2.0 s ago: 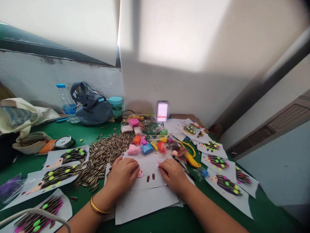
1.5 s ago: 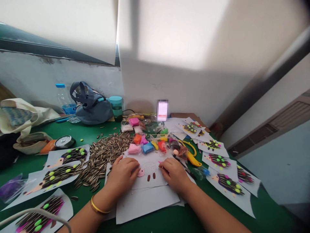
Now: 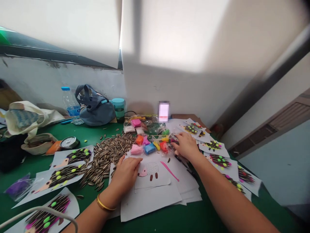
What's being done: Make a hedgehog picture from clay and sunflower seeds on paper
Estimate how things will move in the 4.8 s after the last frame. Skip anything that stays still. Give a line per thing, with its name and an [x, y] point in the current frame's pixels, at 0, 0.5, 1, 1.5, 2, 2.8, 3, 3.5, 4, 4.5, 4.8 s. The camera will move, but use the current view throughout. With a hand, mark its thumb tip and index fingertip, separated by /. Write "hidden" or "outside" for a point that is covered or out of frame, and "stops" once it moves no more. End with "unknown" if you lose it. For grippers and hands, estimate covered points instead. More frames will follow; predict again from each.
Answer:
magenta clay in plastic wrap: [173, 140] [176, 137] [159, 168] [157, 165] [158, 165] [155, 169] [155, 173] [156, 169] [147, 156] stops
small piece of blue clay: [208, 171] [208, 171] [208, 171] [208, 171] [208, 171] [208, 171] [208, 171] [208, 171] [197, 166] [186, 162] [166, 150]
clear plastic clay wrapper: [203, 172] [203, 172] [203, 172] [203, 172] [203, 172] [203, 172] [203, 172] [203, 172] [201, 170] [184, 159] [167, 148]
left hand: [137, 166]/[143, 161] [137, 166]/[143, 163] [147, 169]/[148, 165] [146, 163]/[145, 168] [147, 166]/[147, 166] [149, 169]/[143, 174] [152, 173]/[145, 177] [146, 165]/[143, 162] [136, 158]/[133, 149] [140, 162]/[143, 158] [141, 164]/[146, 162]
right hand: [173, 143]/[175, 139] [177, 133]/[175, 136] [155, 170]/[155, 166] [158, 170]/[155, 157] [159, 168]/[154, 157] [154, 177]/[150, 162] [150, 182]/[149, 170] [155, 174]/[153, 161] [197, 173]/[200, 168] [190, 159]/[185, 158] [175, 151]/[171, 146]

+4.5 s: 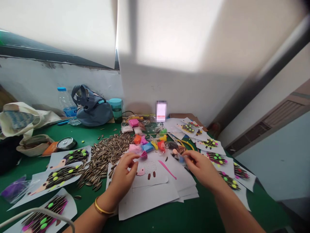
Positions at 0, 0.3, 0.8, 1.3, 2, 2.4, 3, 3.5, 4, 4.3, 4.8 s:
small piece of blue clay: [182, 160] [162, 149] [160, 156] [160, 155] [160, 155] [160, 155] [146, 166] [143, 167] [148, 167] [146, 168] [141, 160]
clear plastic clay wrapper: [180, 157] [164, 147] [164, 152] [163, 153] [161, 154] [163, 156] [148, 166] [148, 166] [150, 170] [150, 173] [171, 138]
peach clay ball: [174, 151] [174, 150] [174, 148] [171, 150] hidden hidden hidden [171, 163] stops
left hand: [136, 162]/[140, 157] [138, 164]/[143, 162] [134, 159]/[136, 157] [132, 158]/[135, 157] [134, 160]/[137, 159] [135, 160]/[139, 159] [148, 174]/[146, 160] [144, 169]/[144, 162] [145, 172]/[146, 171] [145, 172]/[148, 167] [142, 164]/[142, 157]
right hand: [186, 157]/[182, 157] [172, 150]/[168, 146] [176, 147]/[176, 149] [172, 147]/[169, 149] [167, 155]/[164, 154] [168, 159]/[166, 153] [151, 163]/[154, 168] [150, 168]/[151, 159] [151, 166]/[152, 170] [150, 169]/[151, 177] [174, 143]/[172, 139]

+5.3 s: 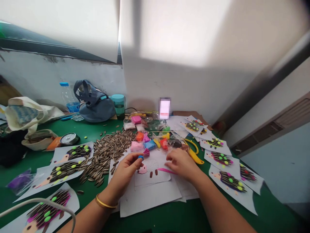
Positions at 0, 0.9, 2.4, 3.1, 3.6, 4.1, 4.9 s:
small piece of blue clay: [141, 157] [144, 163] [151, 165] [151, 169] stops
pink sculpting tool: [167, 171] [177, 166] stops
left hand: [142, 158]/[143, 156] [146, 161]/[147, 163] [147, 166]/[149, 160] [149, 168]/[152, 169] [148, 167]/[150, 167] [147, 167]/[150, 165] [149, 168]/[151, 165]
right hand: [167, 161]/[168, 161] [150, 169]/[148, 158] [149, 170]/[146, 169] [150, 173]/[149, 174] [150, 174]/[149, 176] [151, 174]/[150, 176] [153, 173]/[153, 176]

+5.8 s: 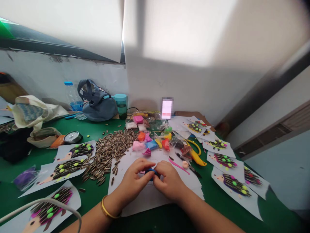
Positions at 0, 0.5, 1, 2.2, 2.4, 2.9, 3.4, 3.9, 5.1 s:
right hand: [154, 174]/[157, 180] [154, 174]/[155, 179] [153, 173]/[153, 175] [156, 172]/[157, 177] [156, 172]/[157, 176] [153, 173]/[153, 175] stops

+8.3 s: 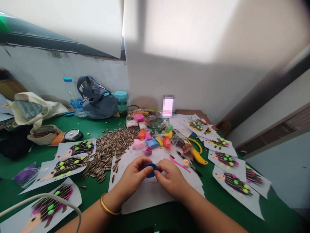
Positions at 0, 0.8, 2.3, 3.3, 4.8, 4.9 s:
right hand: [156, 171]/[154, 175] [154, 171]/[153, 169] [155, 172]/[155, 173] [156, 171]/[156, 175] [155, 169]/[153, 167] [156, 169]/[153, 167]

